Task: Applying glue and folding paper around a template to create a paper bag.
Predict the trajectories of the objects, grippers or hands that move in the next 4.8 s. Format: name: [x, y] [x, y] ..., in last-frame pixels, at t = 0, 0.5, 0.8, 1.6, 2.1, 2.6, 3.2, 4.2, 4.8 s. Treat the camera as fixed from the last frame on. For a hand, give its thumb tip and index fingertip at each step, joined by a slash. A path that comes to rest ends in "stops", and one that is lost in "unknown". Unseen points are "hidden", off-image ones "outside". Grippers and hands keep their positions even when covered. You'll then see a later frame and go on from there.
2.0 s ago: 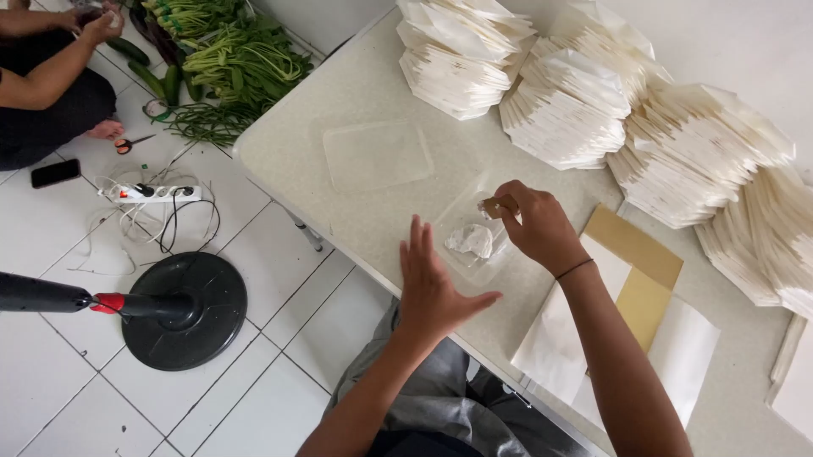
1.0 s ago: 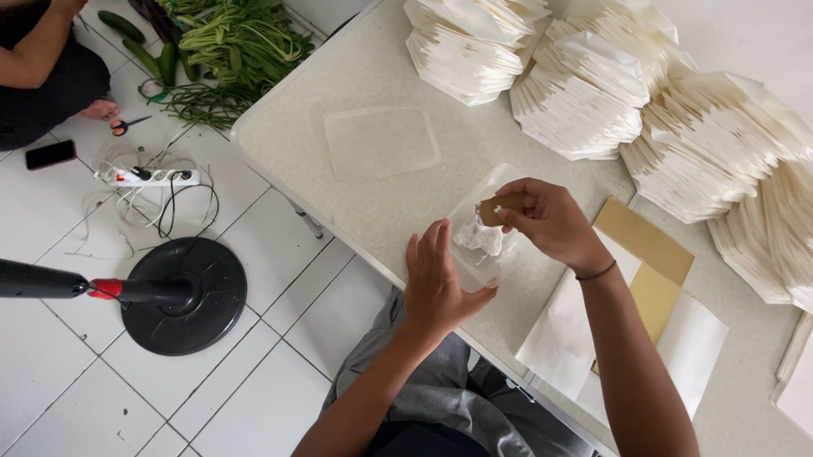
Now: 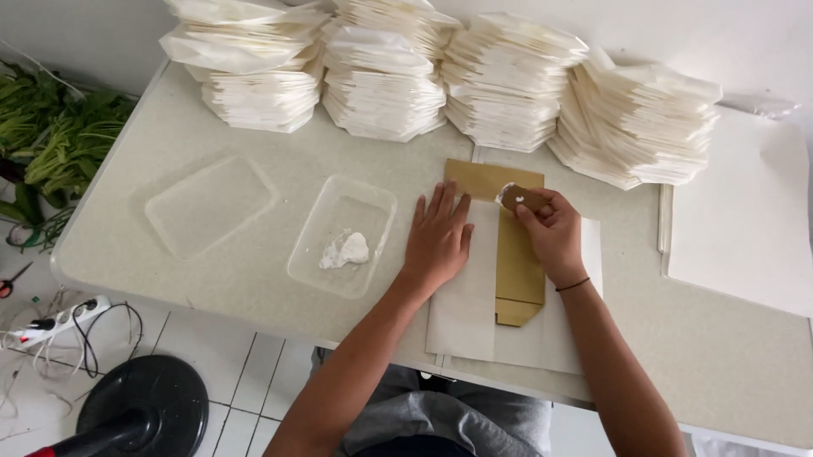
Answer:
small brown cardboard glue spreader: [520, 198] [505, 203] [505, 200] [505, 211] [504, 213] [502, 212] [502, 217] [510, 212] [497, 219]
left hand: [468, 227]/[468, 198] [469, 231]/[464, 211] [469, 230]/[464, 209] [467, 229]/[465, 209] [459, 227]/[464, 209] [458, 227]/[464, 209] [453, 224]/[465, 209] stops
right hand: [521, 208]/[529, 191] [513, 211]/[512, 197] [514, 209]/[513, 194] [515, 220]/[514, 206] [517, 219]/[512, 208] [514, 217]/[511, 205] [511, 223]/[507, 212] [517, 220]/[515, 205] [504, 226]/[497, 214]

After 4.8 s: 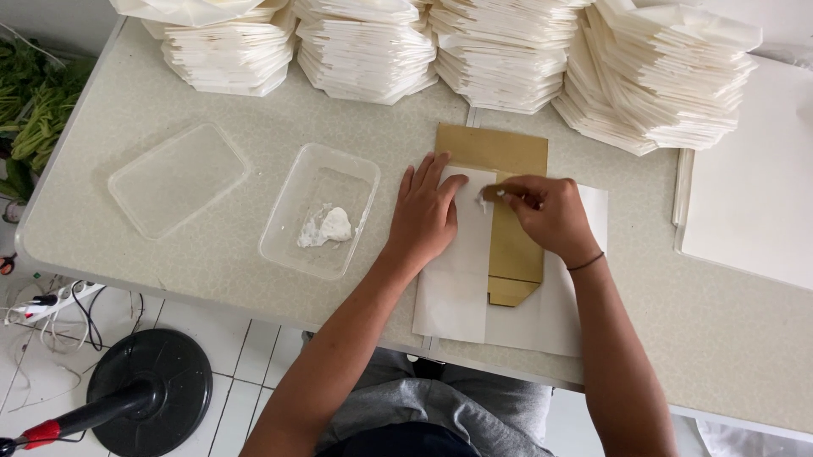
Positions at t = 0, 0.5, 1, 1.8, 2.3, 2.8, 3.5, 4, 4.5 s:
small brown cardboard glue spreader: [499, 193] [512, 202] [499, 232] [499, 242] [495, 266] [522, 252] [500, 169] [494, 204] [493, 254]
right hand: [507, 200]/[500, 187] [518, 210]/[513, 194] [509, 235]/[497, 225] [504, 248]/[490, 239] [502, 271]/[489, 261] [531, 259]/[530, 238] [509, 173]/[503, 158] [501, 203]/[490, 192] [499, 253]/[488, 244]

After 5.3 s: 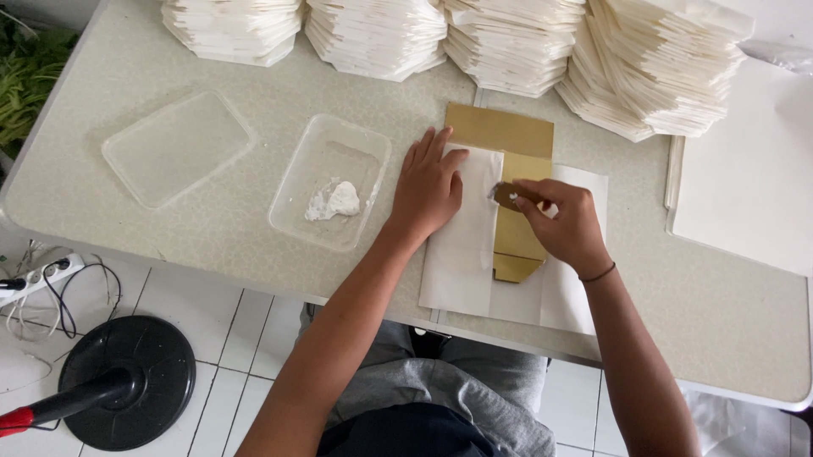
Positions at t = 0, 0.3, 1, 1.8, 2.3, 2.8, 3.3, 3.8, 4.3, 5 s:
small brown cardboard glue spreader: [511, 196] [502, 222] [506, 280] [486, 281] [503, 278] [485, 302] [500, 274] [484, 304] [500, 280] [490, 317]
right hand: [517, 202]/[513, 182] [511, 223]/[502, 208] [506, 286]/[496, 267] [496, 283]/[482, 276] [516, 283]/[509, 271] [501, 305]/[489, 304] [515, 278]/[510, 270] [501, 312]/[491, 310] [513, 287]/[511, 275] [503, 319]/[496, 317]

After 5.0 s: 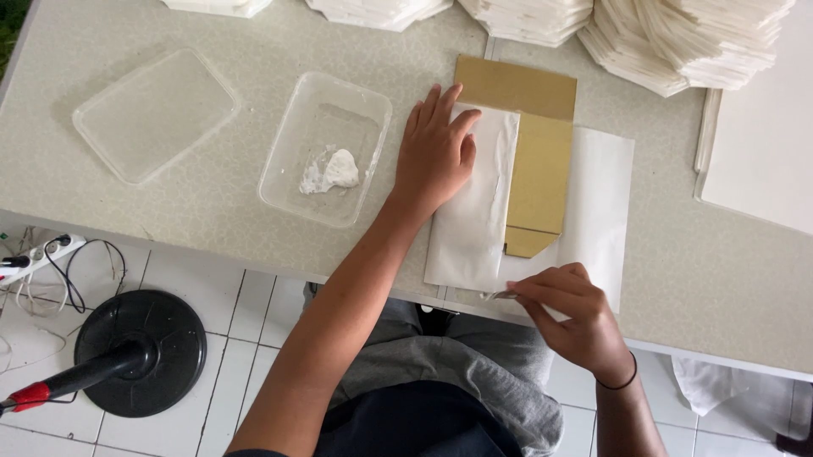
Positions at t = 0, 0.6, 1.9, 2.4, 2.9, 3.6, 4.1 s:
small brown cardboard glue spreader: [503, 294] [536, 114] [528, 120] [541, 102] [516, 122] [437, 141] [336, 165]
right hand: [517, 297]/[509, 295] [549, 118]/[543, 107] [539, 122]/[531, 112] [547, 110]/[550, 94] [526, 124]/[516, 113] [442, 161]/[445, 119] [351, 149]/[350, 160]

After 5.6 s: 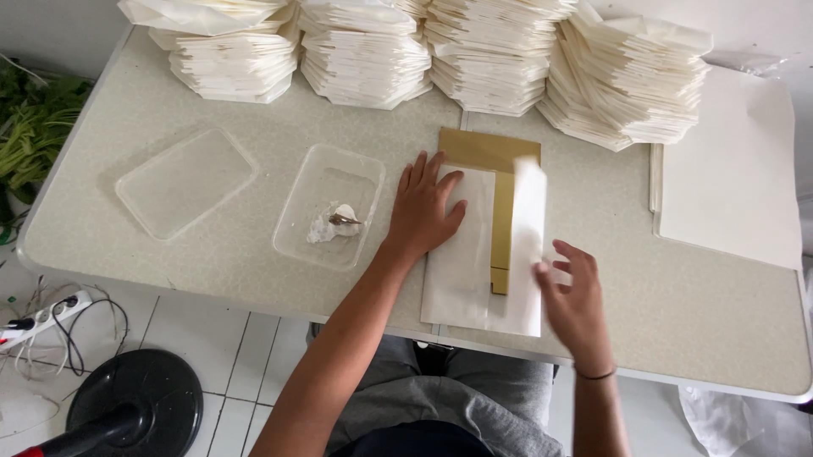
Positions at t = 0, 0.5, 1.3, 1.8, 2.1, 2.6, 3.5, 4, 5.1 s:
right hand: [534, 264]/[553, 245] [503, 254]/[532, 243] [505, 350]/[534, 273] [551, 328]/[549, 282] [513, 324]/[513, 271] [521, 299]/[529, 265] [477, 315]/[457, 279] [464, 316]/[450, 283] [489, 223]/[500, 188]

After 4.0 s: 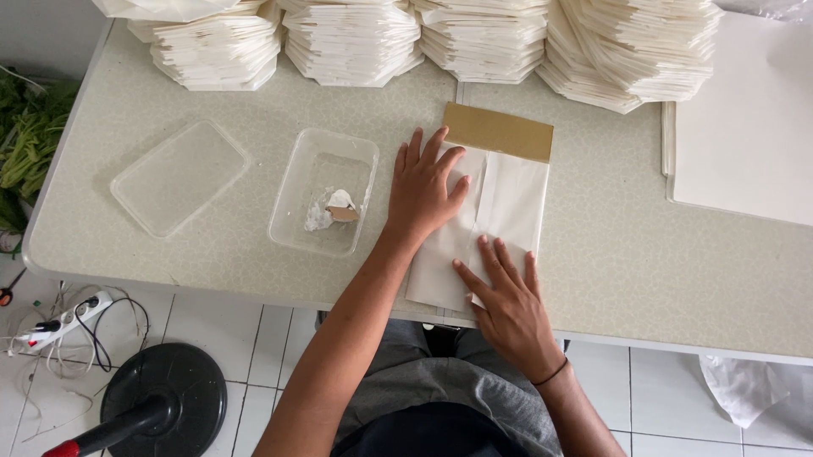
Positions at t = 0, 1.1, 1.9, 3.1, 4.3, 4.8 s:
left hand: [466, 182]/[462, 154] [471, 185]/[468, 157] [472, 182]/[480, 159] [470, 182]/[480, 157] [459, 177]/[471, 149] [450, 322]/[473, 243]
right hand: [467, 296]/[452, 263] [489, 199]/[499, 162] [508, 184]/[528, 150] [480, 334]/[484, 273] [444, 373]/[462, 301] [503, 336]/[519, 281]

